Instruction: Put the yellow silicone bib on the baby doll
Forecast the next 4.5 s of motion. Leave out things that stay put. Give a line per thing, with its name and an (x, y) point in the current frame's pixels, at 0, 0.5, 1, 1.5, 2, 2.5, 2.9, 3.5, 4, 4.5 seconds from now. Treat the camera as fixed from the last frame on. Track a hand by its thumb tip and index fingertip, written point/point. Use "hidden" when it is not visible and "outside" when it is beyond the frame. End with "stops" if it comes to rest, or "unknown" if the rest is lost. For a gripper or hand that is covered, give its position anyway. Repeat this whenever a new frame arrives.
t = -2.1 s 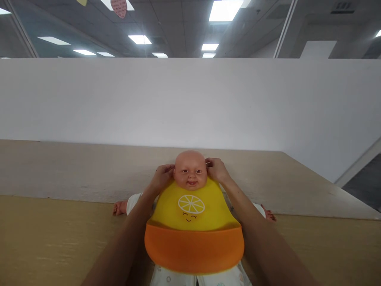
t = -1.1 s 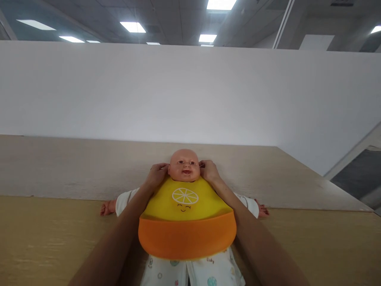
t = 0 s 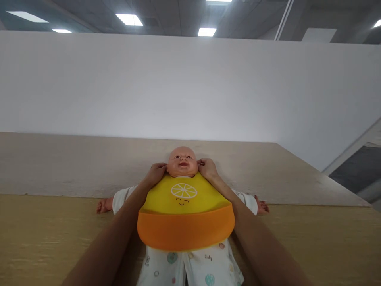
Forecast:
yellow silicone bib with orange pocket: (185, 210) (185, 207) (183, 208) (182, 199) stops
left hand: (168, 168)/(172, 172) (168, 170)/(168, 164) (165, 182)/(166, 176) (167, 175)/(167, 174) (137, 194)/(145, 186) (126, 206)/(134, 196) (127, 280)/(143, 259) (141, 275)/(146, 261) (127, 285)/(140, 281) (130, 285)/(136, 277)
right hand: (199, 169)/(195, 167) (200, 169)/(197, 169) (204, 182)/(204, 172) (204, 177)/(205, 171) (229, 190)/(220, 184) (233, 204)/(226, 196) (241, 276)/(229, 231) outside/(223, 246) outside/(225, 256) outside/(223, 254)

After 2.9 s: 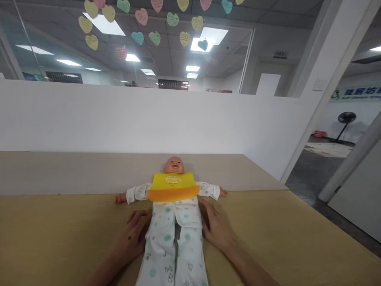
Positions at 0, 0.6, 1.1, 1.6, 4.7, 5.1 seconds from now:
left hand: (142, 230)/(151, 219) (150, 229)/(153, 224) (144, 228)/(151, 227) (146, 230)/(148, 226) unknown
right hand: (208, 224)/(201, 201) (198, 225)/(197, 208) (202, 231)/(199, 214) (202, 230)/(198, 213) (201, 236)/(196, 217) (211, 224)/(204, 214)

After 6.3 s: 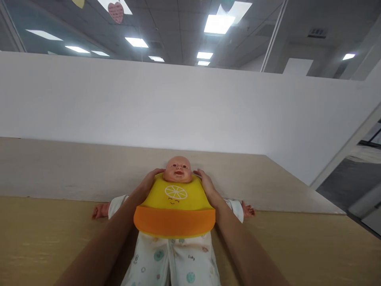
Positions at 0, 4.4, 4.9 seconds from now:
left hand: (166, 172)/(168, 177) outside unknown

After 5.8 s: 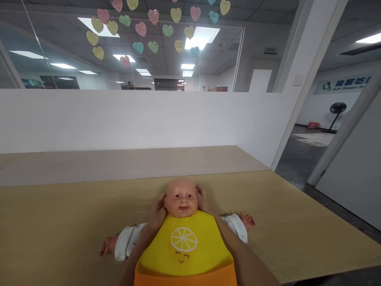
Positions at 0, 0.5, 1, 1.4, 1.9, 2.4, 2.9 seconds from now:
left hand: (169, 205)/(174, 196) (165, 201)/(168, 192) (164, 204)/(169, 195) (164, 206)/(169, 197) (160, 203)/(162, 195) (167, 200)/(166, 185) (170, 211)/(175, 201)
right hand: (230, 256)/(216, 233) (230, 249)/(215, 235) (229, 247)/(215, 237) (228, 248)/(214, 230) (198, 183)/(198, 191) (185, 200)/(184, 198) (170, 214)/(170, 211)

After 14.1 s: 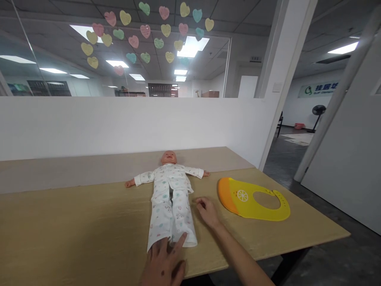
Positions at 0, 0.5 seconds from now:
left hand: (177, 262)/(184, 238) (176, 270)/(181, 248)

